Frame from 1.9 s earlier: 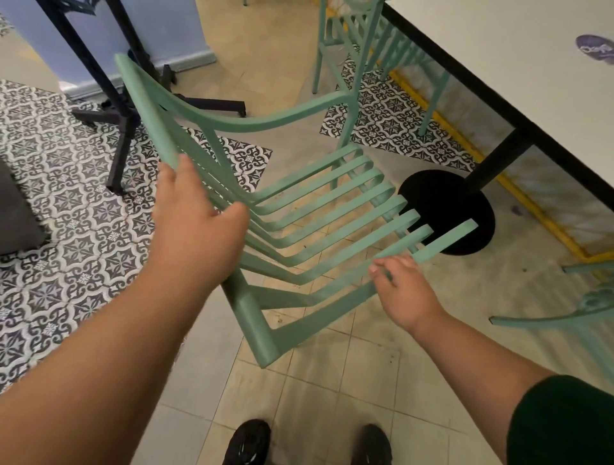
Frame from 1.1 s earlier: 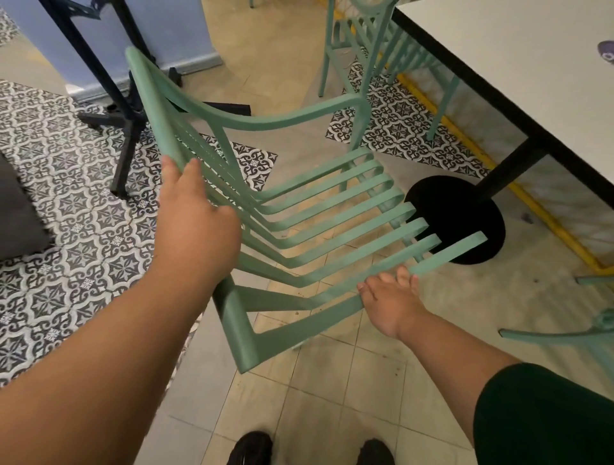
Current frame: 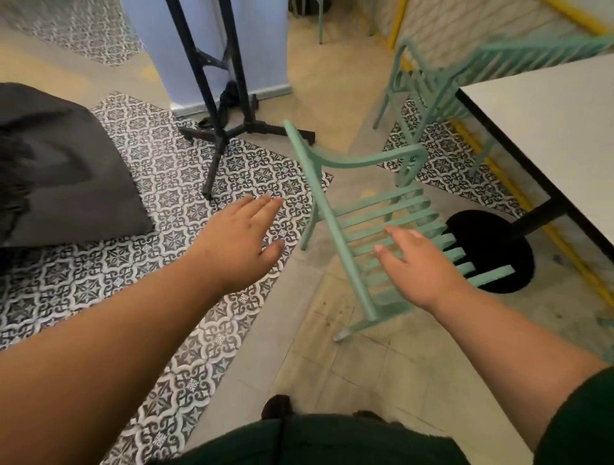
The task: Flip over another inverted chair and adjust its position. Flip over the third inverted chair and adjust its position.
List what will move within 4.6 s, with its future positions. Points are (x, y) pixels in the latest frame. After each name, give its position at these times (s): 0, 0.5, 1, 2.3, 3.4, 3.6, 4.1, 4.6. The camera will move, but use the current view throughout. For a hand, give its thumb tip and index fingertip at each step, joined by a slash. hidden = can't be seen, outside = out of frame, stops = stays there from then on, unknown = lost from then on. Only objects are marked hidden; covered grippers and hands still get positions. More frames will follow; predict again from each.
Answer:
green slatted armchair: (446, 91) (446, 91) (446, 91) (446, 91) (446, 91) (468, 89) (468, 103) (466, 104)
left hand: (284, 237)/(278, 193) (242, 173)/(243, 144) (189, 62)/(200, 49) outside (422, 24)/(432, 22) (423, 48)/(433, 46) (421, 65)/(426, 70) (419, 64)/(425, 69)
right hand: (376, 246)/(385, 228) (339, 184)/(349, 175) (290, 95)/(304, 96) outside/(387, 3) (436, 30)/(446, 37) (443, 50)/(450, 58) (446, 64)/(447, 72) (444, 63)/(446, 73)

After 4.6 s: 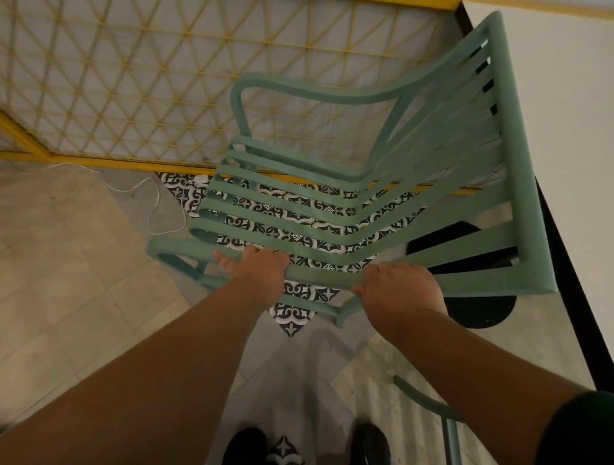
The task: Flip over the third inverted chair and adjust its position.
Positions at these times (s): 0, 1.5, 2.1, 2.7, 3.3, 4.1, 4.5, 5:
green slatted armchair: (357, 221) (327, 226) (323, 212) (325, 222) (303, 228) (280, 223) (290, 220) (292, 220)
left hand: (263, 278)/(281, 269) (200, 254)/(215, 250) (317, 319)/(312, 307) (307, 315)/(312, 317) (261, 330)/(263, 332) (214, 332)/(249, 290) (324, 297)/(312, 298) (321, 281)/(308, 272)
right hand: (358, 278)/(375, 282) (270, 295)/(287, 270) (326, 287)/(344, 288) (363, 266)/(410, 289) (291, 294)/(336, 328) (253, 300)/(295, 323) (364, 202)/(375, 210) (395, 157)/(416, 185)

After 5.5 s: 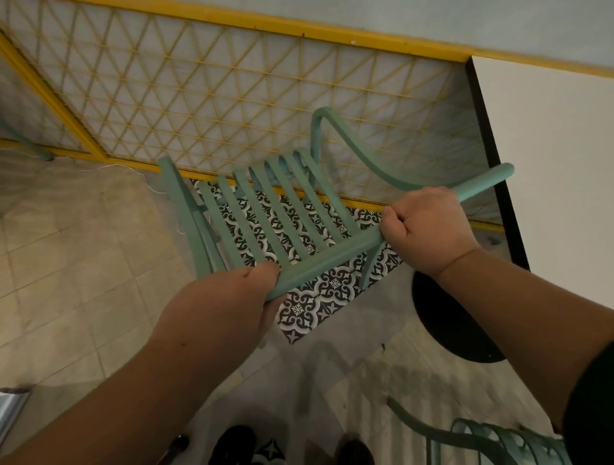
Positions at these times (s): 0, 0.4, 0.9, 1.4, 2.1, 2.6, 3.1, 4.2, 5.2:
green slatted armchair: (297, 230) (292, 234) (275, 230) (272, 222) (275, 224) (302, 213) (305, 221) (296, 235) (279, 230)
left hand: (284, 294)/(275, 286) (249, 295)/(241, 289) (226, 285)/(216, 281) (207, 275)/(189, 272) (239, 271)/(211, 256) (358, 254)/(329, 254) (339, 270)/(309, 267) (284, 271)/(253, 250) (223, 221)/(204, 245)
right hand: (387, 204)/(407, 231) (372, 222)/(399, 254) (357, 228)/(379, 264) (338, 227)/(359, 266) (330, 247)/(351, 223) (394, 251)/(432, 263) (383, 276)/(427, 293) (319, 285)/(366, 313) (293, 278)/(285, 290)

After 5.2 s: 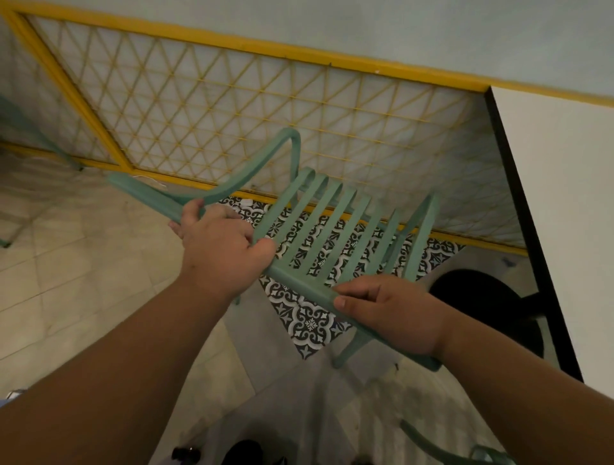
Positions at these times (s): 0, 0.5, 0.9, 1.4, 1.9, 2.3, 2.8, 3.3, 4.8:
green slatted armchair: (317, 249) (321, 247) (312, 250) (305, 248) (309, 249) (312, 255) (303, 259) (298, 256) (301, 250)
left hand: (262, 239)/(244, 261) (247, 223)/(232, 239) (233, 211)/(218, 224) (215, 198)/(203, 213) (242, 225)/(220, 194) (255, 252)/(243, 223) (230, 251)/(232, 220) (205, 243)/(234, 232) (242, 306)/(221, 295)
right hand: (332, 297)/(324, 307) (298, 288)/(284, 285) (273, 278)/(260, 283) (243, 262)/(234, 274) (297, 294)/(284, 305) (317, 311)/(335, 340) (297, 314)/(309, 347) (262, 315)/(270, 338) (346, 308)/(373, 308)

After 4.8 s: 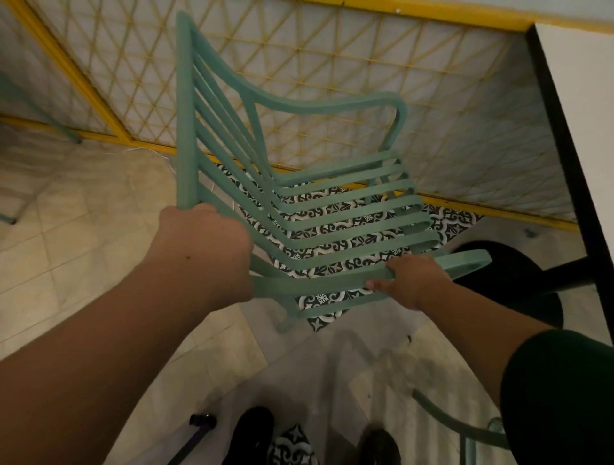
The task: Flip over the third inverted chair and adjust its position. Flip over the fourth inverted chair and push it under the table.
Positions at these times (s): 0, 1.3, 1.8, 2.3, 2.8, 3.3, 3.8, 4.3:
green slatted armchair: (312, 221) (328, 216) (326, 213) (321, 205) stops
left hand: (252, 280)/(228, 267) (229, 234)/(208, 211) (247, 222)/(248, 180) (168, 162)/(185, 94) outside outside outside outside
right hand: (364, 281)/(393, 280) (345, 270)/(377, 277) (350, 271)/(367, 264) (387, 248)/(401, 228) (347, 121)/(366, 119) (286, 33)/(318, 53) (287, 10)/(339, 40) (300, 11)/(354, 60)

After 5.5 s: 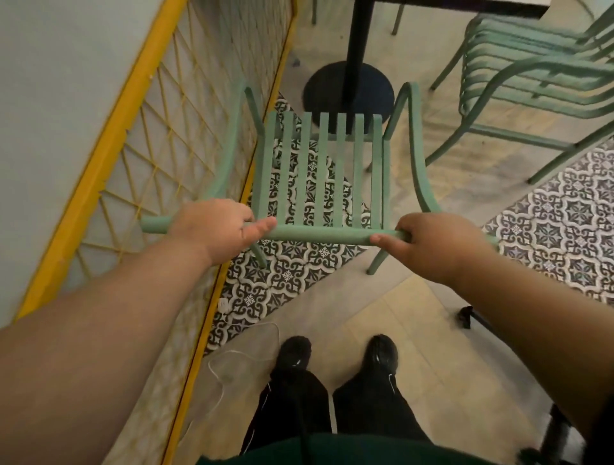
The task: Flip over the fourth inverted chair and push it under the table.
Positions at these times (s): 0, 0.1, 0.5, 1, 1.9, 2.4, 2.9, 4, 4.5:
green slatted armchair: (319, 197) (320, 196) (316, 173) (308, 139) (304, 92) (316, 83) (359, 28) stops
left hand: (279, 218)/(244, 236) (277, 218)/(240, 236) (257, 181)/(226, 200) (246, 129)/(218, 150) (237, 80)/(212, 102) (238, 81)/(216, 101) (471, 100)/(481, 74) outside outside
right hand: (367, 235)/(405, 251) (360, 235)/(403, 248) (340, 208)/(385, 224) (324, 153)/(368, 174) (313, 98)/(354, 126) (351, 92)/(364, 96) (550, 176)/(571, 174) outside outside

